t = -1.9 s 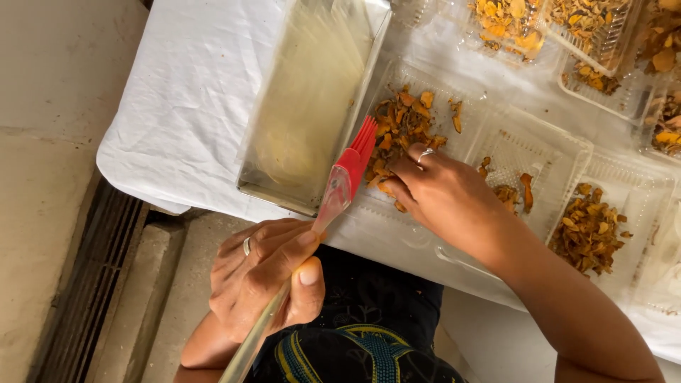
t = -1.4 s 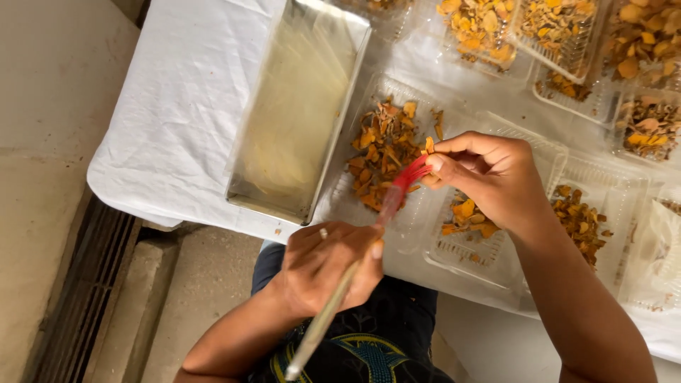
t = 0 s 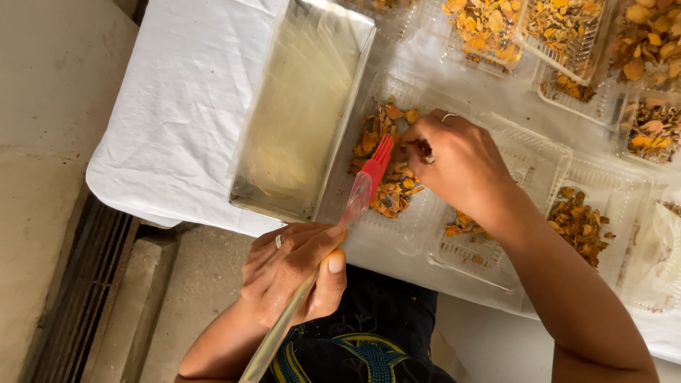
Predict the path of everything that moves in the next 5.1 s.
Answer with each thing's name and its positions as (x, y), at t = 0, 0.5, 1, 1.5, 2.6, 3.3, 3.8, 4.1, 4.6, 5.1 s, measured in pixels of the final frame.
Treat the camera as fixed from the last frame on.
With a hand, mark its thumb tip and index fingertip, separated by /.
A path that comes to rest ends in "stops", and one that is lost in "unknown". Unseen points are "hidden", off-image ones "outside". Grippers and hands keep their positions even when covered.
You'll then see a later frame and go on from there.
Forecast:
red silicone brush with clear handle: (337, 234) (382, 241) (356, 233) (330, 240) (364, 242) (316, 244) (324, 240) (383, 251) (372, 243) (348, 237)
pinch of dried turmeric slices: hidden (446, 154) (495, 197) hidden hidden hidden hidden hidden hidden hidden
pinch of dried turmeric slices: hidden hidden hidden hidden hidden hidden hidden (449, 169) (474, 179) hidden
left hand: (336, 255)/(336, 234) (386, 259)/(384, 241) (360, 256)/(358, 232) (332, 266)/(331, 240) (370, 249)/(365, 237) (316, 279)/(316, 248) (325, 270)/(325, 244) (385, 274)/(385, 255) (379, 258)/(377, 239) (348, 260)/(348, 234)
right hand: (413, 148)/(405, 138) (449, 153)/(449, 145) (511, 205)/(499, 191) (392, 190)/(391, 168) (492, 166)/(482, 159) (378, 197)/(380, 114) (406, 166)/(406, 162) (447, 183)/(440, 135) (484, 184)/(472, 156) (450, 193)/(453, 160)

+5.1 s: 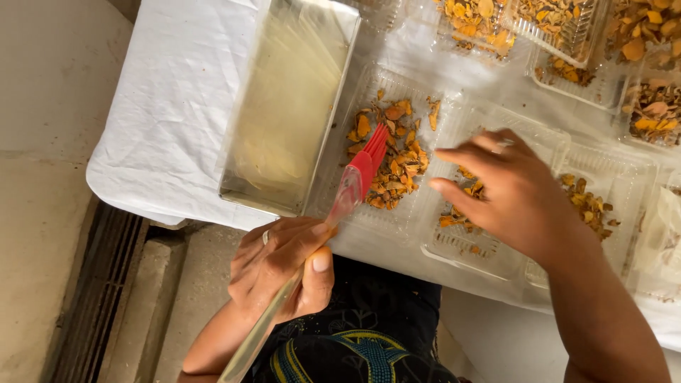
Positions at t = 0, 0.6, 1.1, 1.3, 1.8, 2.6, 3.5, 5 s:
red silicone brush with clear handle: (323, 232) (330, 232) (355, 237) (368, 242) (357, 247) (306, 230) (340, 237) (331, 229)
pinch of dried turmeric slices: hidden (405, 156) (434, 156) (439, 156) (446, 159) hidden hidden hidden
pinch of dried turmeric slices: hidden hidden hidden hidden hidden (387, 175) (445, 155) hidden
left hand: (323, 255)/(324, 229) (329, 254)/(330, 232) (352, 228)/(363, 237) (358, 260)/(367, 262) (362, 258)/(362, 251) (311, 248)/(311, 225) (344, 246)/(347, 238) (335, 244)/(335, 228)
right hand: (437, 188)/(440, 154) (407, 171)/(404, 157) (430, 173)/(422, 157) (441, 169)/(433, 152) (454, 176)/(442, 161) (390, 184)/(394, 159) (450, 166)/(443, 145) (478, 202)/(483, 188)

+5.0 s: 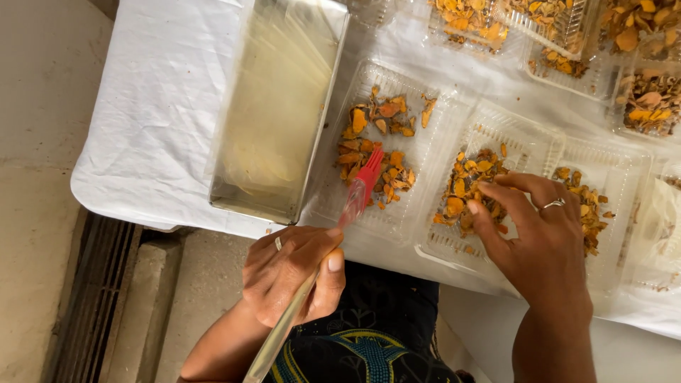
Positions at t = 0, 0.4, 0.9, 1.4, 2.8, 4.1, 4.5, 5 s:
red silicone brush with clear handle: (330, 239) (308, 248) (315, 244) (338, 245) (288, 237) (335, 231) (304, 233) (308, 234)
pinch of dried turmeric slices: hidden hidden (389, 175) (425, 145) hidden hidden hidden hidden
pinch of dried turmeric slices: hidden hidden hidden hidden (389, 146) (493, 184) hidden hidden
left hand: (335, 255)/(334, 238) (309, 270)/(308, 247) (318, 260)/(318, 243) (344, 251)/(345, 234) (289, 257)/(291, 237) (342, 244)/(337, 229) (308, 254)/(303, 230) (310, 256)/(310, 232)
right hand: (478, 202)/(483, 188) (383, 205)/(399, 138) (399, 173)/(410, 178) (433, 149)/(423, 128) (390, 158)/(394, 139) (504, 196)/(495, 175) (398, 201)/(405, 140) (395, 173)/(402, 166)

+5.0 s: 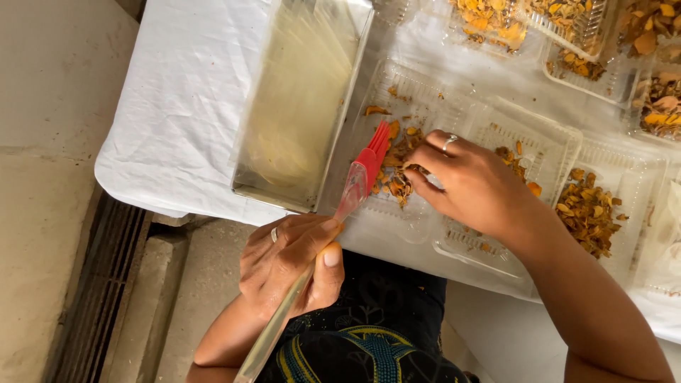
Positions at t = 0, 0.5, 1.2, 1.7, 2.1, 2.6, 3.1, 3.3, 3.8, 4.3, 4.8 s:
red silicone brush with clear handle: (331, 229) (336, 234) (363, 241) (338, 236) (329, 235) (374, 231) (343, 216) (339, 218) (331, 226) (379, 230) (350, 218)
pinch of dried turmeric slices: hidden (424, 159) (444, 154) hidden hidden hidden hidden hidden hidden hidden hidden
pinch of dried turmeric slices: hidden hidden hidden hidden (416, 149) (443, 156) (510, 207) hidden hidden hidden hidden
pinch of dried turmeric slices: hidden hidden hidden hidden hidden hidden hidden hidden (411, 146) (447, 134) (521, 181)
left hand: (334, 251)/(333, 227) (338, 257)/(339, 231) (367, 261)/(369, 237) (338, 255)/(337, 237) (330, 253)/(330, 233) (379, 243)/(380, 230) (345, 237)/(344, 218) (340, 245)/(339, 222) (332, 249)/(332, 226) (381, 250)/(380, 229) (354, 235)/(352, 219)
right hand: (410, 174)/(418, 167) (425, 167)/(417, 144) (452, 171)/(438, 147) (488, 197)/(496, 158) (414, 160)/(425, 152) (445, 165)/(432, 147) (510, 227)/(502, 191) (473, 197)/(470, 154) (426, 142)/(433, 154) (455, 142)/(451, 123) (519, 196)/(515, 170)

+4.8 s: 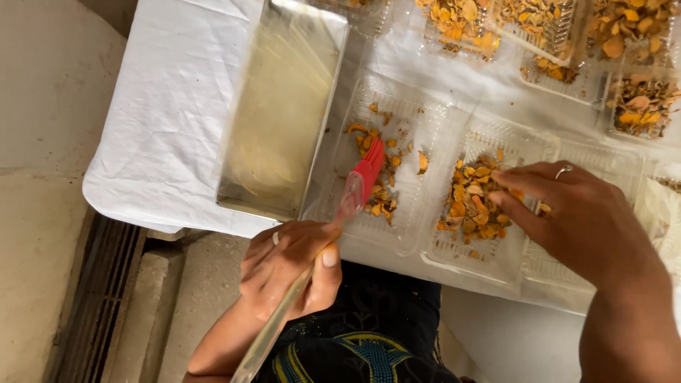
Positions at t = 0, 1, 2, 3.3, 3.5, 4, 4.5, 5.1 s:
red silicone brush with clear handle: (328, 234) (316, 238) (335, 239) (357, 245) (329, 233) (310, 238) (332, 244) (331, 237)
pinch of dried turmeric slices: hidden (390, 163) (461, 173) hidden hidden hidden hidden hidden
pinch of dried turmeric slices: hidden hidden hidden (426, 167) (481, 185) hidden hidden hidden
left hand: (331, 250)/(330, 234) (317, 265)/(316, 241) (338, 265)/(335, 244) (359, 258)/(366, 241) (329, 248)/(329, 240) (310, 265)/(307, 242) (332, 269)/(332, 247) (332, 258)/(332, 245)
right hand: (499, 204)/(494, 179) (399, 168)/(399, 159) (474, 187)/(476, 184) (435, 162)/(427, 164) (493, 187)/(492, 185) (401, 165)/(398, 150) (408, 168)/(403, 157) (507, 218)/(514, 211)

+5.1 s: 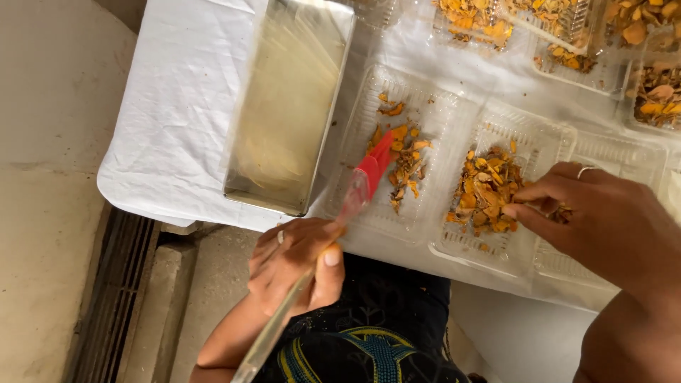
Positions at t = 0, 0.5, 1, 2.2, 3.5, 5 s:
red silicone brush with clear handle: (332, 230) (302, 229) (320, 231) (314, 226) (311, 231) (320, 228)
left hand: (333, 251)/(333, 238) (302, 256)/(302, 234) (321, 253)/(322, 232) (314, 243)/(317, 226) (314, 259)/(311, 234) (325, 243)/(324, 225)
right hand: (515, 211)/(523, 204) (391, 164)/(397, 120) (408, 156)/(402, 153) (387, 164)/(384, 152) (413, 185)/(416, 134) (489, 203)/(497, 175)

